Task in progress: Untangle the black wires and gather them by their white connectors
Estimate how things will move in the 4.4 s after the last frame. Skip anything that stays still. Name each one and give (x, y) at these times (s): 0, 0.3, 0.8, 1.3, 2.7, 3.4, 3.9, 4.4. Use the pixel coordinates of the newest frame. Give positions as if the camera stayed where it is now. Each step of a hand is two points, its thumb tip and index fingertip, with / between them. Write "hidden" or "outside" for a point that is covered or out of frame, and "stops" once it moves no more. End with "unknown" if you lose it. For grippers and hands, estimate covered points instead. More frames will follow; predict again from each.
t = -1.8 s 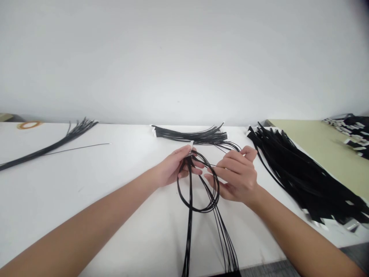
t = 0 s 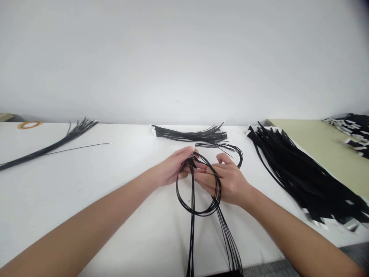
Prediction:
looped black wire bundle with white connectors: (200, 178) (201, 179) (201, 179) (202, 178) (203, 175) (203, 177) (204, 184) (203, 186)
left hand: (195, 146)/(198, 155) (196, 147)/(198, 155) (197, 147)/(199, 156) (196, 147)/(198, 156) (193, 145)/(197, 154) (195, 146)/(198, 154) (199, 151)/(202, 162) (199, 152)/(202, 164)
right hand: (203, 173)/(200, 178) (205, 171)/(201, 179) (205, 171)/(199, 176) (216, 166)/(212, 165) (221, 150)/(228, 158) (219, 152)/(222, 156) (211, 161)/(213, 160) (212, 160)/(212, 160)

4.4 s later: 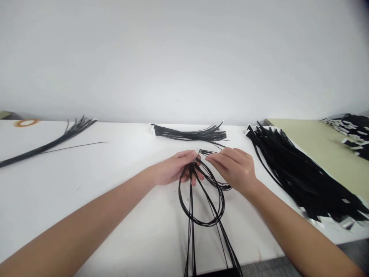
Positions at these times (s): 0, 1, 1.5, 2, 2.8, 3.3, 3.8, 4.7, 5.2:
looped black wire bundle with white connectors: (202, 185) (202, 186) (201, 175) (199, 171) (200, 172) stops
left hand: (198, 151)/(201, 163) (199, 152)/(199, 164) (192, 143)/(196, 153) (188, 139)/(193, 149) (190, 141)/(194, 151) stops
right hand: (211, 159)/(211, 159) (210, 158)/(212, 160) (214, 154)/(215, 152) (206, 165)/(200, 168) (206, 162)/(210, 166) (232, 139)/(230, 138) (254, 128)/(254, 117) (226, 148)/(227, 151) (225, 148)/(225, 151)

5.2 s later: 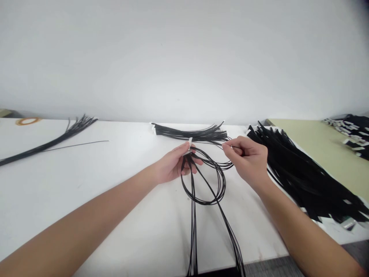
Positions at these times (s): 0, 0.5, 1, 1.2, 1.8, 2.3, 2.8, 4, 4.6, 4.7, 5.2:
looped black wire bundle with white connectors: (202, 173) (202, 173) (204, 175) (204, 177) (204, 183) (204, 184) (203, 176) stops
left hand: (191, 141)/(195, 152) (191, 141)/(194, 152) (194, 144)/(198, 154) (196, 145)/(199, 156) (199, 151)/(201, 162) (199, 151)/(202, 164) (193, 144)/(198, 152) stops
right hand: (225, 148)/(226, 150) (225, 149)/(222, 153) (221, 151)/(219, 152) (217, 154)/(212, 153) (213, 156)/(208, 158) (212, 156)/(210, 157) (207, 164)/(216, 167) (200, 168)/(200, 170) (202, 167)/(202, 171) (203, 167)/(200, 169) (207, 168)/(204, 166)

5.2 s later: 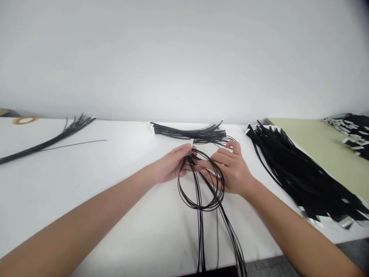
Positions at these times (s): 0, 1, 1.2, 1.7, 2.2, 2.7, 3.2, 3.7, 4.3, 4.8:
looped black wire bundle with white connectors: (201, 175) (202, 172) (203, 172) (203, 172) (203, 175) (202, 182) (201, 183) (201, 184) stops
left hand: (194, 144)/(196, 151) (191, 140)/(194, 152) (191, 140)/(195, 152) (191, 140)/(195, 151) (193, 143)/(197, 152) (196, 148)/(200, 159) (197, 149)/(201, 160) (198, 151)/(200, 162) stops
right hand: (206, 168)/(203, 165) (241, 130)/(240, 132) (221, 146)/(226, 152) (220, 149)/(225, 155) (218, 151)/(218, 154) (211, 156)/(212, 157) (209, 157)/(211, 158) (211, 156)/(213, 157) (211, 157)/(211, 159) (210, 157)/(209, 159)

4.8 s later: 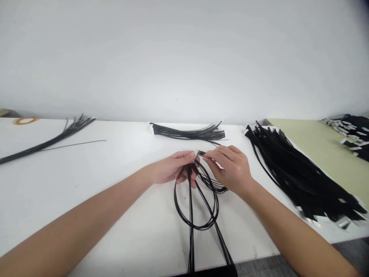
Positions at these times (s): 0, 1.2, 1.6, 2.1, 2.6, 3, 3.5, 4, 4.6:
looped black wire bundle with white connectors: (198, 186) (199, 174) stops
left hand: (197, 153)/(197, 165) (189, 142)/(193, 151) (190, 142)/(195, 153) (187, 140)/(193, 150) (187, 140)/(191, 147) (188, 141)/(193, 149) stops
right hand: (208, 158)/(207, 159) (201, 166)/(199, 157) (207, 158)/(206, 162) (205, 160)/(207, 162) (203, 164)/(204, 168) (200, 165)/(196, 168) (203, 162)/(210, 171) (215, 154)/(211, 153) (266, 119)/(259, 119)

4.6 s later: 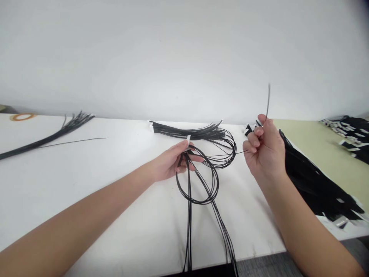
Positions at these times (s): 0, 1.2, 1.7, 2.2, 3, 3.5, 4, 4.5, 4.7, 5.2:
right hand: (268, 118)/(261, 118) (224, 148)/(226, 152) (225, 148)/(225, 150) (224, 149)/(225, 151) (225, 149)/(224, 150) (225, 148)/(224, 151) (223, 150)/(222, 154) (224, 150)/(222, 152) (223, 150)/(220, 152) (222, 152)/(218, 157)

